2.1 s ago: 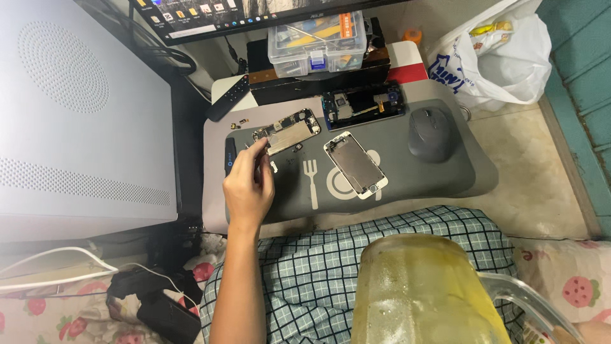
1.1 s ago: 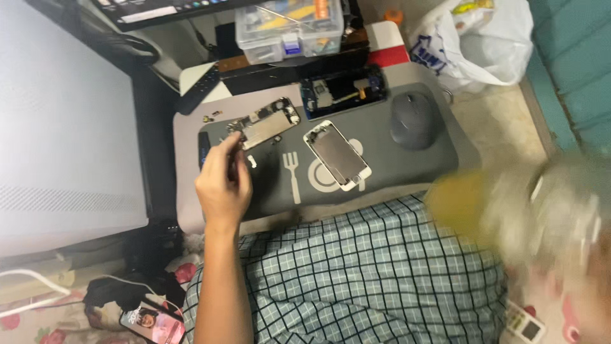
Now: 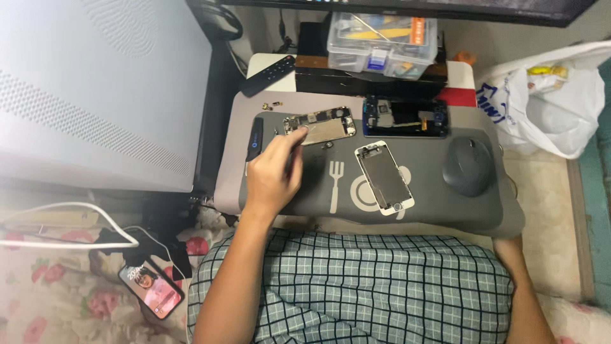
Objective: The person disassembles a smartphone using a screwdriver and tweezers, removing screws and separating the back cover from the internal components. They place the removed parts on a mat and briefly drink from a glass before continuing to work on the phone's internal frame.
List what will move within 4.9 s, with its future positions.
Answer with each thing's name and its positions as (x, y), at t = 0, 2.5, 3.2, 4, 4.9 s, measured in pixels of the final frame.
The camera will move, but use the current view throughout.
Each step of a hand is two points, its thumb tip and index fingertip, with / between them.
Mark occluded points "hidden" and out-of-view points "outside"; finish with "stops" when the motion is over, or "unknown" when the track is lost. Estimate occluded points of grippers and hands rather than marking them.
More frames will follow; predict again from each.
gold precision screwdriver: (295, 149) (304, 141) (291, 133) (304, 142) (305, 139)
white phone screen assembly with metal backplate: (384, 178) (384, 178) (377, 173) (385, 168) (377, 167)
left hand: (297, 149)/(307, 133) (293, 149)/(304, 133) (291, 130)/(293, 112) (317, 147)/(314, 142) (315, 143)/(306, 131)

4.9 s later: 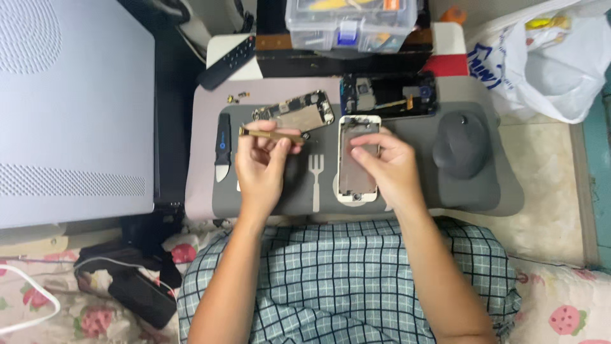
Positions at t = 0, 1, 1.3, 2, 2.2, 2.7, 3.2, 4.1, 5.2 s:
gold precision screwdriver: (274, 136) (301, 145) (290, 142) (253, 138) (252, 138) (322, 176) (318, 172) (318, 159) hidden
white phone screen assembly with metal backplate: (359, 158) (352, 165) (353, 164) (366, 160) (362, 163) (353, 186) (352, 188) (356, 177) (371, 160)
left hand: (286, 139)/(275, 127) (310, 149)/(300, 137) (299, 146)/(290, 134) (265, 137)/(262, 133) (264, 142)/(269, 140) (326, 168)/(335, 152) (327, 165)/(335, 152) (343, 174)/(324, 169) (357, 191)/(339, 168)
right hand: (349, 155)/(352, 143) (341, 160)/(345, 150) (343, 158)/(351, 137) (392, 133)/(357, 112) (379, 135)/(348, 117) (355, 159)/(319, 158) (351, 157)/(317, 164) (359, 149)/(340, 125) (374, 147)/(389, 115)

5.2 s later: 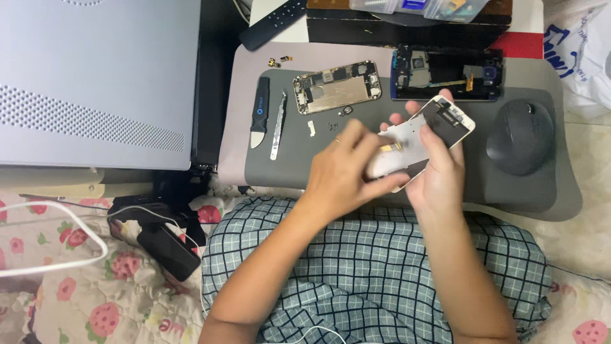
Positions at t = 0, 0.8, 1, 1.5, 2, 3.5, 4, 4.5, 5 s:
gold precision screwdriver: hidden (228, 76) (224, 74) (219, 71) (220, 61) (323, 67) (309, 112) (306, 106) (306, 106)
white phone screen assembly with metal backplate: (420, 141) (273, 60) (268, 60) (262, 57) (269, 48) (342, 67) stops
opened gold phone body with exposed components: (336, 87) (327, 93) (327, 92) (328, 90) (349, 54) (402, 156) (407, 154) (410, 150) (411, 151)
left hand: (403, 173)/(386, 146) (264, 91)/(259, 90) (254, 88)/(252, 85) (251, 84)/(248, 87) (254, 73)/(240, 88) (324, 87)/(316, 74) (313, 110)/(327, 111) (317, 107)/(306, 79) (320, 107)/(308, 79)
right hand: (425, 128)/(446, 93) (344, 103)/(336, 73) (341, 106)/(340, 82) (340, 104)/(333, 77) (367, 53)/(352, 43) (386, 150)/(383, 136) (382, 181)/(383, 131) (375, 161)/(377, 154) (375, 159)/(381, 157)

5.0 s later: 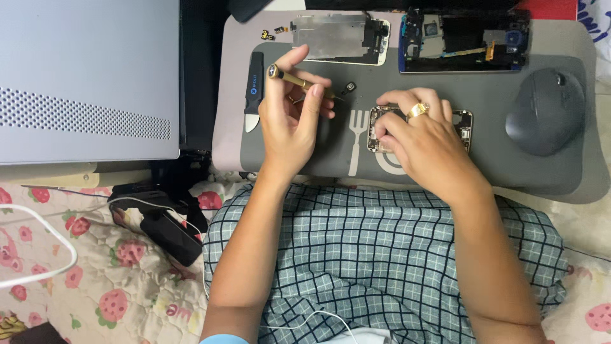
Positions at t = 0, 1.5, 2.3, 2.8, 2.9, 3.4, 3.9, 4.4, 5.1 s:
gold precision screwdriver: (302, 83) (370, 111) (384, 125) (387, 121) (385, 124) (367, 131) (369, 121) (365, 115) (316, 88)
left hand: (317, 85)/(304, 52) (375, 128)/(375, 83) (378, 125)/(397, 97) (377, 124)/(394, 98) (383, 126)/(400, 103) (338, 106)/(357, 100) (357, 123)/(350, 116) (365, 112)/(376, 111) (315, 84)/(323, 86)
right hand: (380, 141)/(387, 139) (384, 154)/(389, 135) (384, 155)/(391, 135) (384, 157)/(395, 136) (385, 155)/(389, 134) (387, 139)/(398, 137) (396, 118)/(406, 127) (400, 123)/(407, 126) (389, 157)/(391, 105)

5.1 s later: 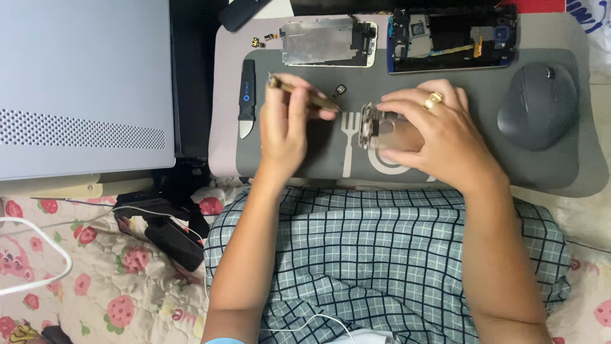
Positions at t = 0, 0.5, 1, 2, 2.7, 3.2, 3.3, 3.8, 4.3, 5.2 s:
gold precision screwdriver: (304, 95) (315, 97) (301, 94) (346, 104) (363, 110) hidden hidden hidden hidden hidden
left hand: (302, 91)/(311, 92) (329, 102)/(324, 99) (319, 96)/(313, 93) (351, 117)/(335, 70) (362, 126)/(365, 89) (363, 127)/(385, 104) (364, 128)/(380, 103) (362, 124)/(378, 97) (362, 124)/(375, 98) (359, 124)/(369, 92)
right hand: (382, 159)/(381, 108) (380, 145)/(369, 119) (382, 146)/(376, 128) (382, 142)/(381, 123) (384, 143)/(382, 124) (382, 146)/(381, 126) (385, 147)/(383, 125) (420, 246)/(416, 213) (414, 209)/(403, 190) (380, 157)/(390, 101)

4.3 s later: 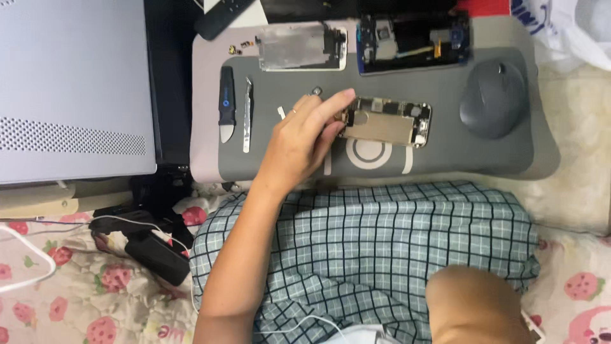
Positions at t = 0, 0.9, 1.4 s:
left hand: (339, 120)/(348, 93) (335, 120)/(341, 88) (318, 109)/(300, 74)
right hand: (392, 195)/(380, 177) (359, 151)/(364, 97) (360, 147)/(358, 104)

